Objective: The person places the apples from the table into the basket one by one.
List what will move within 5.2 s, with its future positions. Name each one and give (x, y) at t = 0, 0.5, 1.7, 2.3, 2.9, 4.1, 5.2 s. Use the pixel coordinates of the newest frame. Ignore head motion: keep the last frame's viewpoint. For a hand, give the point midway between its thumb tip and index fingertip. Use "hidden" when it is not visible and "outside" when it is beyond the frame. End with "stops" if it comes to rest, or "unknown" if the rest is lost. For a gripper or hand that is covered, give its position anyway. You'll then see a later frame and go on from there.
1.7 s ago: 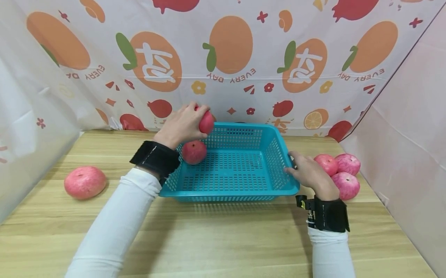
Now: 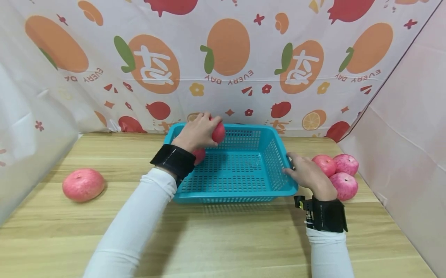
red apple: (215, 131) (216, 135) (220, 142) (220, 146) (220, 152) stops
left hand: (208, 133) (210, 135) (213, 141) (214, 145) (215, 153) (213, 150) (218, 143)

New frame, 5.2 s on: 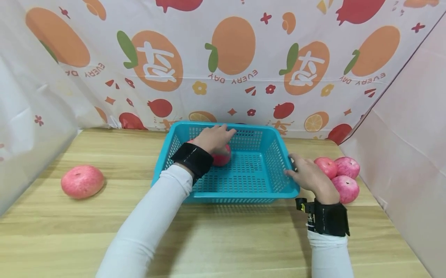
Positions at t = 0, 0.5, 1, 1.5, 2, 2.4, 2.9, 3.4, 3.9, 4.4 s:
left hand: (220, 143) (215, 138) (211, 135) (198, 132) (184, 132) (172, 134) (159, 133) (145, 132) (134, 136) (127, 141)

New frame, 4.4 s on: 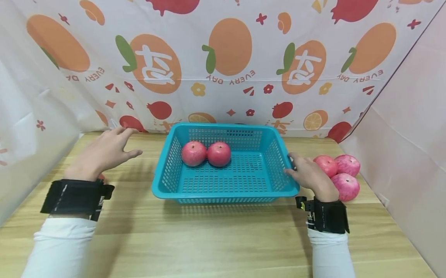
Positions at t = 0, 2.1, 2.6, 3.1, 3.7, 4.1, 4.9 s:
pinkish red apple: (92, 181) (86, 186) (87, 185) (90, 183) (98, 166) (105, 158) (116, 147)
left hand: (127, 143) (87, 180) (87, 180) (89, 178) (91, 164) (98, 156) (110, 146)

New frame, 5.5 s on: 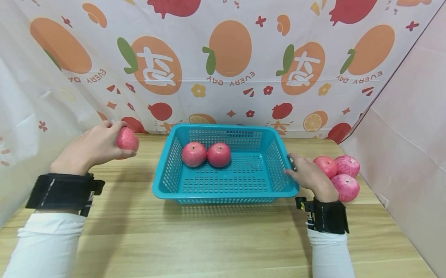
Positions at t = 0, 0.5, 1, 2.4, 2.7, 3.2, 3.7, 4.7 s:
pinkish red apple: (125, 141) (133, 136) (142, 132) (172, 130) (177, 129) (184, 129) (196, 128) (217, 131)
left hand: (119, 140) (128, 137) (135, 132) (164, 129) (168, 129) (177, 129) (189, 129) (211, 133)

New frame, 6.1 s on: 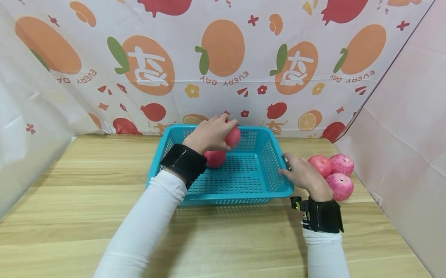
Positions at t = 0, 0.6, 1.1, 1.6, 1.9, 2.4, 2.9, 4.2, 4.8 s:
pinkish red apple: (230, 137) (234, 139) (236, 141) (239, 143) (239, 145) (240, 150) (240, 155) stops
left hand: (224, 138) (227, 139) (230, 140) (233, 142) (233, 144) (234, 149) (231, 151) (235, 148) (227, 135)

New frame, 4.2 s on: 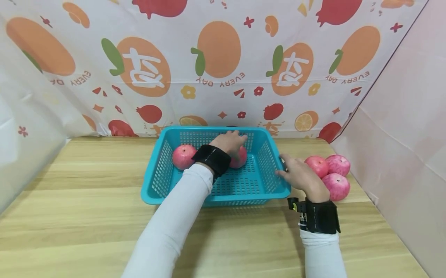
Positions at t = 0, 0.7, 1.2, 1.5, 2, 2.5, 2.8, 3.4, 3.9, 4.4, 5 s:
left hand: (231, 149) (223, 137) (215, 136) (202, 137) (183, 136) (163, 140) (153, 142) (146, 152) (147, 155) stops

